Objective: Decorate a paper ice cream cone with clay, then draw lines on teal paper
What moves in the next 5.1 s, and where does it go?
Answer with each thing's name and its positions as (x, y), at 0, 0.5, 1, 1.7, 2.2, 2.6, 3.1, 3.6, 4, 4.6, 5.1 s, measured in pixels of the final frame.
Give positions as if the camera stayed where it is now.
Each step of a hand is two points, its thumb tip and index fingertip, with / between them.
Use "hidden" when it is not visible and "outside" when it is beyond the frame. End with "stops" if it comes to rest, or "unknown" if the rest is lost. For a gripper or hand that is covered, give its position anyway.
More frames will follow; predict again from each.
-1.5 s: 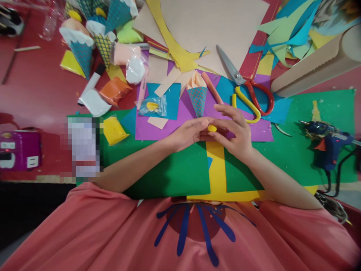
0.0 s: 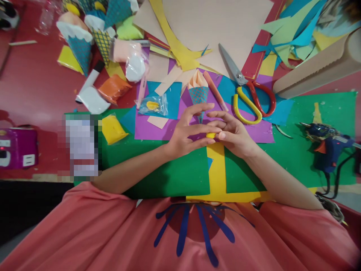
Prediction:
left hand: (215, 138)/(218, 131) (215, 142)/(216, 129) (216, 141)/(218, 129) (212, 140)/(225, 126) (211, 136)/(223, 122) (210, 137)/(223, 127) (213, 141)/(225, 128) (212, 138)/(225, 126) (214, 144)/(226, 120) (213, 141)/(225, 124) (213, 141)/(224, 123)
right hand: (215, 136)/(208, 116) (215, 139)/(210, 133) (215, 141)/(210, 135) (214, 132)/(209, 138) (212, 132)/(207, 136) (215, 134)/(207, 138) (214, 140)/(209, 129) stops

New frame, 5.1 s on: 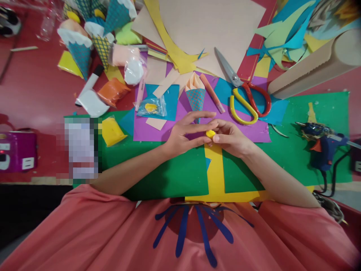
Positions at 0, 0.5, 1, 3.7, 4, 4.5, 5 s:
small yellow clay ball: (210, 134) (210, 134) (211, 135) hidden (197, 125) (184, 120) (179, 101)
teal paper ice cream cone with peach swirl: (195, 93) (195, 93) (195, 93) (195, 93) (195, 93) (193, 91) (216, 116)
left hand: (210, 141)/(219, 123) (210, 141)/(220, 127) (210, 140)/(218, 127) (199, 118)/(221, 114) (194, 108)/(213, 114) (183, 94)/(183, 125) (174, 82)/(182, 99)
right hand: (211, 139)/(208, 130) (211, 140)/(208, 131) (210, 141)/(208, 130) (163, 163)/(142, 141) (201, 95)/(191, 72) (183, 99)/(189, 82) (215, 110)/(211, 99)

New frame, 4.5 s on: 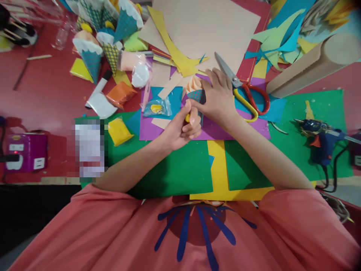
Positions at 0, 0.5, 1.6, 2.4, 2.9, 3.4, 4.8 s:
small yellow clay ball: (188, 118) (183, 101) (201, 111) (193, 103) (195, 105) (196, 105) (204, 111)
teal paper ice cream cone with peach swirl: (195, 92) (218, 114) (214, 138) (218, 132) (210, 131) (213, 131) (205, 139)
left hand: (187, 95)/(188, 123) (179, 84)/(186, 99) (201, 107)/(201, 106) (190, 94)/(193, 100) (195, 99)/(194, 100) (195, 101)/(193, 102) (203, 109)/(203, 106)
right hand: (186, 100)/(191, 84) (218, 107)/(213, 99) (204, 147)/(211, 129) (215, 140)/(213, 122) (207, 141)/(206, 120) (216, 130)/(203, 120) (205, 144)/(201, 128)

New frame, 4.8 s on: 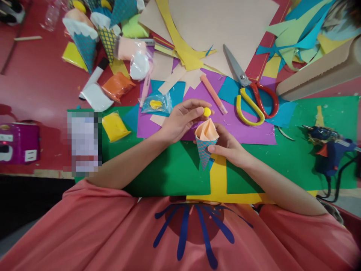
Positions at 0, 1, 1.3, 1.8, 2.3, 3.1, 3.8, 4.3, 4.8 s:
small yellow clay ball: (207, 112) (207, 113) (207, 113) (207, 114) (205, 116) (206, 118) (204, 122) (203, 125) (210, 114)
teal paper ice cream cone with peach swirl: (206, 141) (205, 142) (206, 142) (206, 142) (205, 142) (205, 141) (207, 147) (210, 151) (209, 139)
left hand: (207, 109)/(207, 106) (207, 108)/(207, 107) (202, 103)/(207, 107) (191, 91)/(208, 109) (206, 110)/(208, 110) (209, 113)/(210, 112) (202, 112)/(214, 116) (201, 119)/(213, 122) (189, 111)/(220, 109)
right hand: (206, 148)/(203, 129) (207, 147)/(199, 130) (206, 147)/(200, 130) (206, 146)/(200, 130) (205, 148)/(199, 131) (205, 148)/(200, 130) (210, 153)/(199, 134) (218, 156)/(200, 139) (207, 145)/(205, 124)

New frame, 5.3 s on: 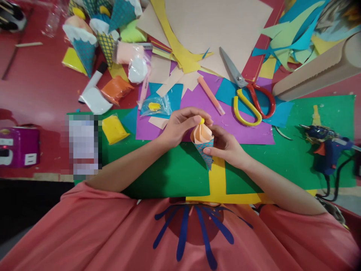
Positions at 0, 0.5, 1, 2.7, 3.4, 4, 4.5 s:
small yellow clay ball: (202, 120) (200, 119) (202, 121) (209, 106) (195, 77) (167, 79) (167, 79)
teal paper ice cream cone with peach swirl: (203, 142) (203, 142) (203, 142) (206, 131) (197, 102) (176, 98) (176, 98)
clear bag of white clay: (138, 69) (138, 69) (138, 69) (138, 69) (161, 61) (203, 126) (200, 130)
left hand: (202, 115)/(205, 118) (201, 113)/(205, 106) (203, 118)/(203, 117) (172, 81)/(179, 63) (167, 81)/(155, 60) (195, 136)/(203, 120) (206, 138)/(203, 123)
right hand: (201, 152)/(199, 128) (202, 151)/(198, 130) (202, 152)/(200, 129) (205, 137)/(206, 121) (193, 101)/(197, 88) (224, 117)/(226, 112) (214, 130)/(215, 124)

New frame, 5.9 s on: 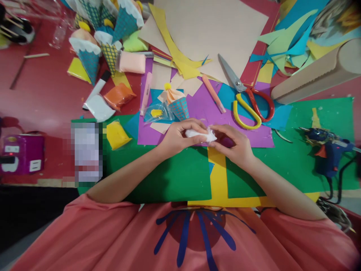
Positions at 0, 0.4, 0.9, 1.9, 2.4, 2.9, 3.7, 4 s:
clear bag of white clay: (201, 135) (203, 136) (203, 133) (202, 137) (201, 133) (201, 139) (127, 75) (122, 68)
small piece of white clay: hidden hidden hidden hidden (223, 135) (219, 144) hidden hidden
left hand: (208, 139)/(206, 136) (210, 141)/(207, 137) (206, 132)/(205, 129) (214, 136)/(204, 133) (207, 131)/(199, 127) (216, 143)/(207, 141) (160, 96)/(155, 77) (123, 86)/(114, 65)
right hand: (207, 143)/(206, 129) (206, 143)/(205, 132) (219, 134)/(217, 134) (210, 141)/(209, 139) (216, 138)/(212, 132) (207, 146)/(211, 146) (247, 107)/(245, 133) (253, 104)/(241, 135)

